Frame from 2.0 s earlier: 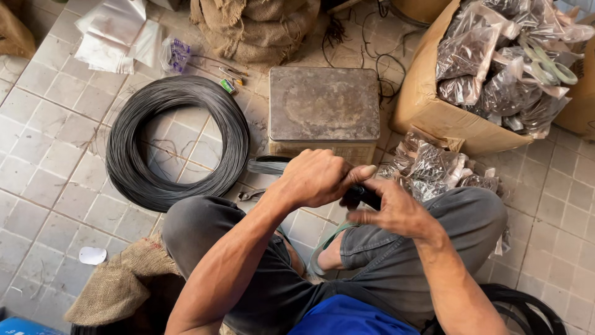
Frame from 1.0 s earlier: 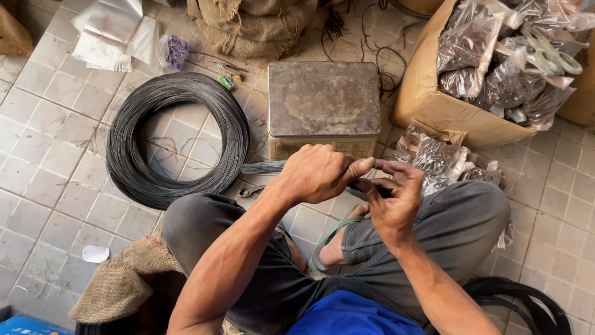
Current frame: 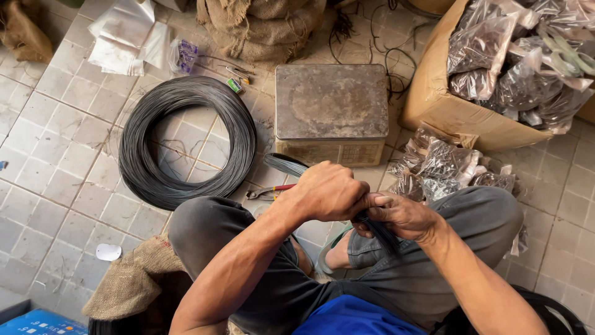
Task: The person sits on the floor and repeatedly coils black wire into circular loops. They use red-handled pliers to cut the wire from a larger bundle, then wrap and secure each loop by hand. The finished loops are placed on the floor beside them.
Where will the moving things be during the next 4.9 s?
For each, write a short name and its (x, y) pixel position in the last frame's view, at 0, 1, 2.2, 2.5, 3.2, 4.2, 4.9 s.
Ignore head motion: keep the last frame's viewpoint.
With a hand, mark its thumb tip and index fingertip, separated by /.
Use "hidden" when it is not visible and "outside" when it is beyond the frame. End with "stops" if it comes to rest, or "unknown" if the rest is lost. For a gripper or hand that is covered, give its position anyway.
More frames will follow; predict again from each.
small black wire loop: (333, 200) (341, 152) (314, 168) (310, 175) (325, 138) stops
red-handled pliers: (271, 192) (271, 192) (271, 192) (271, 192) (271, 192) (251, 185) (217, 124)
left hand: (369, 202)/(346, 199) (321, 135)/(311, 151) (339, 173)/(338, 142) (321, 164)/(319, 168) (278, 102)/(271, 87) (209, 129)/(208, 129) (228, 212)/(230, 213)
right hand: (369, 211)/(352, 215) (488, 145)/(445, 131) (353, 163)/(361, 164) (331, 170)/(319, 141) (297, 97)/(310, 101) (281, 208)/(272, 193) (260, 148)/(250, 138)

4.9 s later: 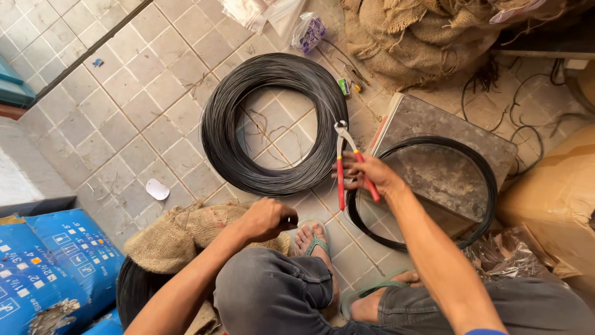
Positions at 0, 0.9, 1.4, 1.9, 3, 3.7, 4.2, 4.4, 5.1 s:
small black wire loop: (422, 194) (422, 194) (422, 194) (422, 194) (422, 194) (412, 196) (427, 238) (426, 254) (431, 272)
red-handled pliers: (350, 160) (346, 145) (346, 148) (344, 148) (325, 155) stops
thin piece of tie wire: (321, 200) (314, 189) (313, 192) (316, 191) (370, 185) hidden hidden hidden hidden
left hand: (294, 225)/(295, 226) (284, 223)/(279, 234) (284, 230)/(279, 233) (274, 225)/(270, 236) (319, 194)/(310, 196) (445, 167)/(463, 144) (442, 208)/(447, 198) (439, 235)/(446, 220) (456, 278)/(465, 264)
right hand: (350, 173)/(340, 153) (355, 160)/(338, 137) (354, 164)/(337, 141) (331, 156)/(338, 155) (447, 129)/(437, 120) (587, 252)/(567, 243) (547, 267)/(535, 252) (533, 283)/(517, 263) (559, 332)/(534, 302)

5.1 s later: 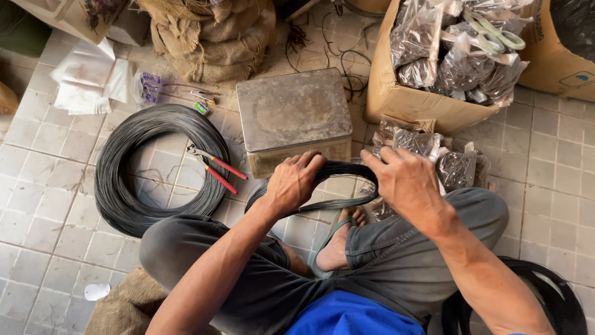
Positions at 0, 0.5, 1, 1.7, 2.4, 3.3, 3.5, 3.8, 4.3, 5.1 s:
small black wire loop: (313, 189) (315, 191) (315, 193) (315, 196) (314, 195) (313, 201) (317, 201) stops
left hand: (324, 179)/(321, 165) (334, 187)/(326, 169) (331, 175)/(315, 181) (331, 182)/(335, 174) (327, 175)/(324, 173) (333, 187)/(324, 188) (332, 184)/(323, 189) (324, 177)/(315, 183) (325, 183)/(328, 170) (328, 185)/(326, 182)
right hand: (378, 161)/(361, 155) (371, 156)/(357, 160) (353, 166)/(344, 166) (331, 177)/(329, 177) (337, 187)/(339, 184) (371, 153)/(375, 161) (316, 209)/(326, 196) (335, 204)/(330, 204) (323, 164)/(333, 160) (338, 206)/(343, 207)

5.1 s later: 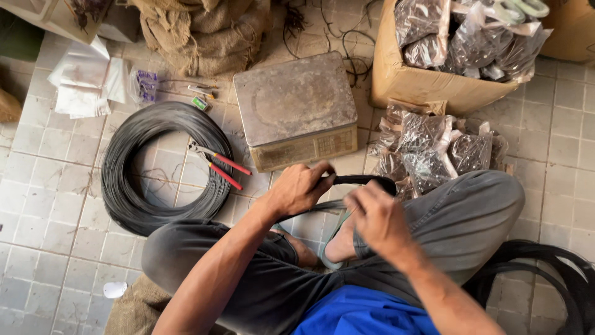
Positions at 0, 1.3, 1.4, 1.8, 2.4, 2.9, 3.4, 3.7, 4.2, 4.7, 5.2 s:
small black wire loop: (325, 195) (327, 196) (327, 195) (330, 194) (332, 195) (340, 198) (344, 203) (340, 207) (337, 207) (330, 207) (326, 205)
left hand: (333, 180)/(331, 175) (338, 186)/(345, 160) (339, 189)/(348, 162) (345, 190)/(340, 192) (339, 192)/(343, 169) (347, 201)/(343, 194) (350, 190)/(336, 200) (341, 201)/(346, 179) (345, 197)/(352, 182) (351, 207)/(354, 194) (347, 199)/(348, 185)
right hand: (344, 200)/(350, 201) (346, 164)/(355, 156) (336, 165)/(347, 157) (437, 177)/(441, 171) (351, 174)/(355, 173) (327, 154)/(334, 145) (350, 217)/(350, 216) (359, 165)/(366, 165) (356, 200)/(364, 199) (343, 191)/(346, 177) (344, 215)/(346, 208)

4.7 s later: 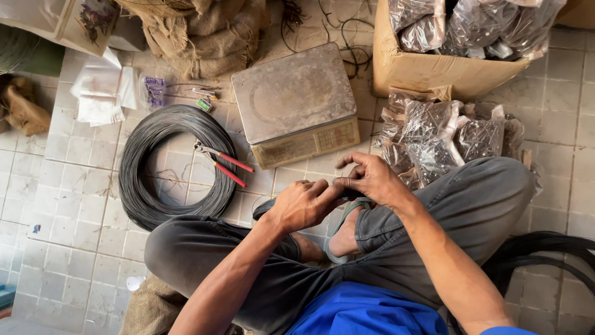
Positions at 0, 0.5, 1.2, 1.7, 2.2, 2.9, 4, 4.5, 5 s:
small black wire loop: (321, 200) (316, 199) (312, 195) (323, 193) (331, 167) (325, 148) (397, 109) (364, 116) (342, 150)
left hand: (339, 200)/(342, 187) (336, 191)/(337, 178) (330, 183)/(334, 166) (306, 192)/(299, 185) (298, 181)/(284, 192) (250, 134)/(242, 160) (276, 178)/(291, 183) (255, 166)/(262, 198) (244, 180)/(241, 213)
right hand: (335, 184)/(339, 170) (334, 208)/(338, 201) (330, 187)/(336, 182) (338, 182)/(344, 181) (372, 164)/(383, 149) (403, 139)/(423, 165) (474, 193)/(482, 221) (506, 211)/(455, 207) (461, 149)/(442, 151)

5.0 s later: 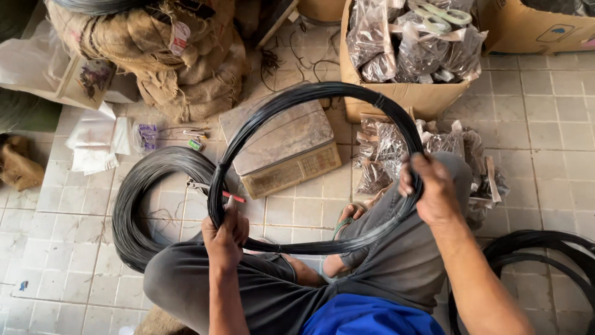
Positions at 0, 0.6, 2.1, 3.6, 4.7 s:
small black wire loop: (316, 167) (369, 195) (524, 332) (534, 295) hidden
left hand: (232, 203)/(231, 234) (283, 159)/(275, 180) (480, 298)/(465, 277) (494, 285)/(479, 253) (202, 202)/(194, 194)
right hand: (416, 157)/(403, 161) (467, 228)/(453, 234) outside outside (228, 197)/(220, 181)

